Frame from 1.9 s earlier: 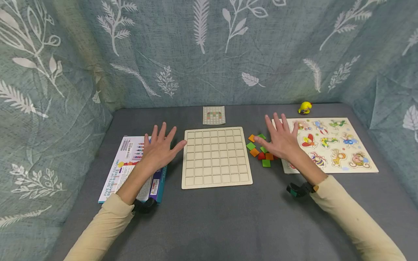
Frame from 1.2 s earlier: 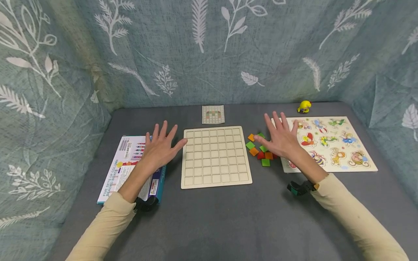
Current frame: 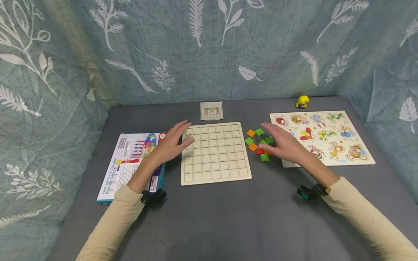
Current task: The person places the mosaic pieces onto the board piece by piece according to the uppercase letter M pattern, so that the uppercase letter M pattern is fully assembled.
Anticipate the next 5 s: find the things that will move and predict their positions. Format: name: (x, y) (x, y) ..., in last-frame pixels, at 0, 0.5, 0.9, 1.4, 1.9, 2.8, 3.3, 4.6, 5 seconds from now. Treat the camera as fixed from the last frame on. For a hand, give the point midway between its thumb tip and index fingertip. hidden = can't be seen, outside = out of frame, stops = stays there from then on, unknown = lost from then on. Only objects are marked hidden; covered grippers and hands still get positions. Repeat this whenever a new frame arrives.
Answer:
red quarter-circle mosaic tile: (260, 152) (260, 152) (260, 152) (258, 151) (257, 149) (240, 148) (220, 147) (197, 145) (196, 146)
left hand: (185, 132) (188, 143) (187, 147) (182, 147) (180, 151) stops
right hand: (250, 136) (249, 145) (249, 149) (250, 153) (250, 152) (233, 150) (212, 149) (191, 147) (190, 147)

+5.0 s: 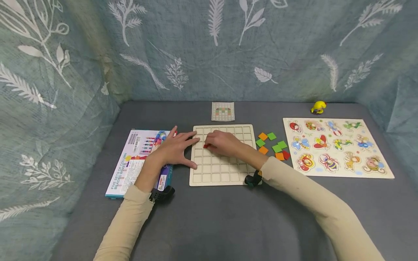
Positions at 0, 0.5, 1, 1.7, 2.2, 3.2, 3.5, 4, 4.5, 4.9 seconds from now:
right hand: (199, 147) (198, 147) (199, 148) (256, 148) (274, 132) (262, 135) (261, 136) stops

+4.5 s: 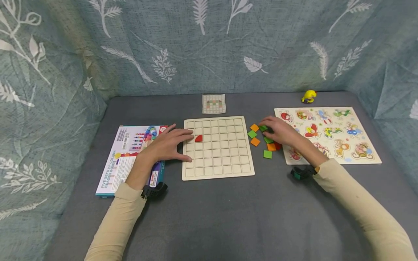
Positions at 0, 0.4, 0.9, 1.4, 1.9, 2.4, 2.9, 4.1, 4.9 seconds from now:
green square mosaic tile: (263, 128) (263, 128) (263, 128) (263, 128) (262, 127) (261, 127) (262, 128) (247, 126) (206, 138)
right hand: (251, 130) (251, 130) (251, 130) (251, 129) (250, 129) (250, 129) (249, 128) (236, 128) (198, 139)

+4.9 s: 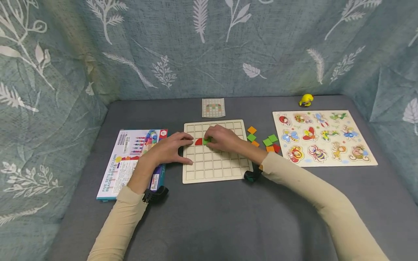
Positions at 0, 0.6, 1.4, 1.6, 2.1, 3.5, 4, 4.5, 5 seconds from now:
right hand: (198, 143) (199, 143) (200, 144) (200, 144) (202, 144) (242, 133) stops

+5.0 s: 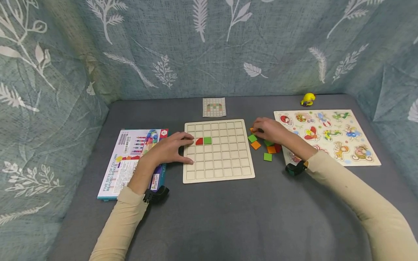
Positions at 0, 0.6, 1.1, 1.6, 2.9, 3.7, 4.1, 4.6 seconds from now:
orange square mosaic tile: (253, 130) (255, 129) (255, 130) (241, 132) (217, 138) stops
right hand: (244, 135) (245, 134) (244, 134) (229, 134) (205, 143) stops

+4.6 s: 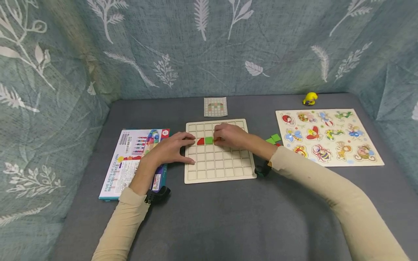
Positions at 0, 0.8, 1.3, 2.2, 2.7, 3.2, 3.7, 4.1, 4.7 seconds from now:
right hand: (207, 144) (212, 143) (249, 154) (253, 158) (251, 145) (250, 139) (247, 142) (246, 142) (246, 136)

